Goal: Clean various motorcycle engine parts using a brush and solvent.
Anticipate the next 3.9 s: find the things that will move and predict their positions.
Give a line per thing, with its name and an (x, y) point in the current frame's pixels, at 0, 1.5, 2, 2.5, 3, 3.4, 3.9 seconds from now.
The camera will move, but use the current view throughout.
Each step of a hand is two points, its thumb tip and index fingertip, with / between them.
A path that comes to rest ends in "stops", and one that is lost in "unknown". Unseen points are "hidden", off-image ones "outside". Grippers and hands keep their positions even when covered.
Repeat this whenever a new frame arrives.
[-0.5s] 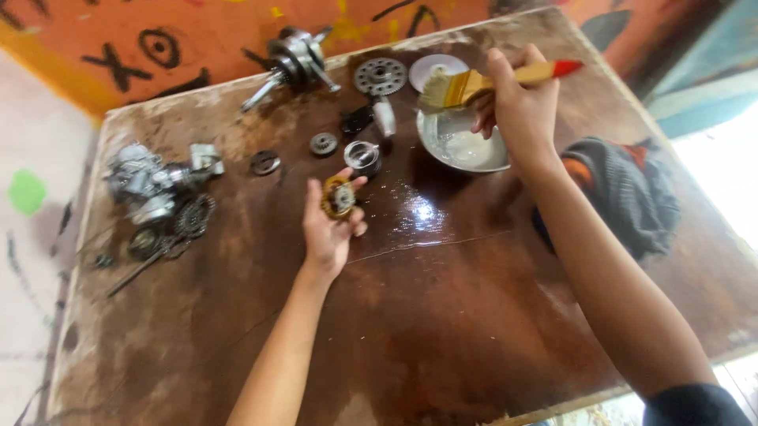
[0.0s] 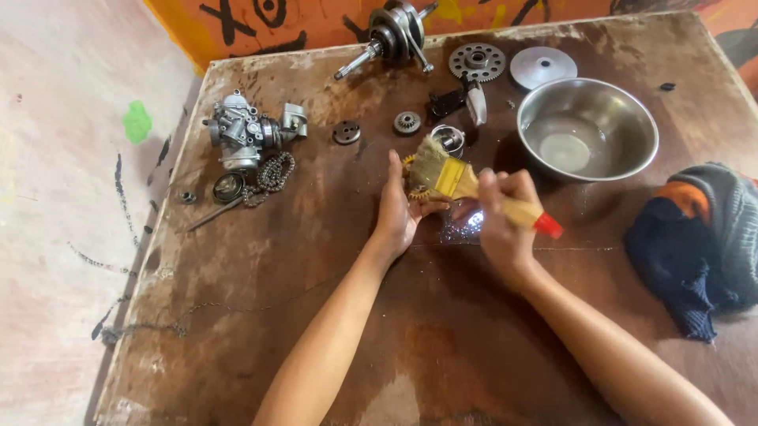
wooden paintbrush with red tip: (483, 193) (473, 221) (472, 220) (474, 221) (476, 218) (469, 217) (458, 226)
yellow gear with silver hub: (419, 176) (404, 176) (404, 173) (405, 175) (407, 174) (402, 173) (399, 173)
left hand: (386, 157)/(428, 156) (368, 159)/(411, 145) (367, 158)/(412, 143) (368, 158)/(413, 147) (366, 157)/(414, 145) (365, 158)/(410, 145) (360, 158)/(408, 144)
right hand: (478, 187)/(482, 201) (475, 199)/(484, 214) (470, 204)/(479, 215) (471, 203)/(479, 215) (463, 210)/(472, 223) (471, 201)/(475, 214) (459, 207)/(465, 219)

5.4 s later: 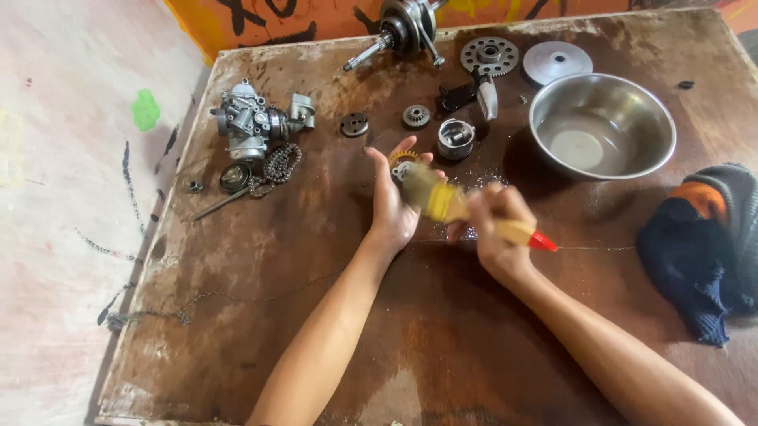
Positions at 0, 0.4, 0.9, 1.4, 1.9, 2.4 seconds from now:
wooden paintbrush with red tip: (476, 214) (481, 209) (469, 232) (465, 234) (485, 217) (483, 212)
left hand: (368, 152)/(415, 139) (365, 150)/(417, 140) (362, 153)/(415, 141) (364, 152)/(419, 141) (376, 154)/(425, 147) (395, 149)/(432, 142)
right hand: (474, 198)/(481, 210) (492, 187)/(496, 200) (473, 202)/(478, 211) (472, 206)/(474, 217) (488, 197)/(492, 213) (477, 204)/(481, 216)

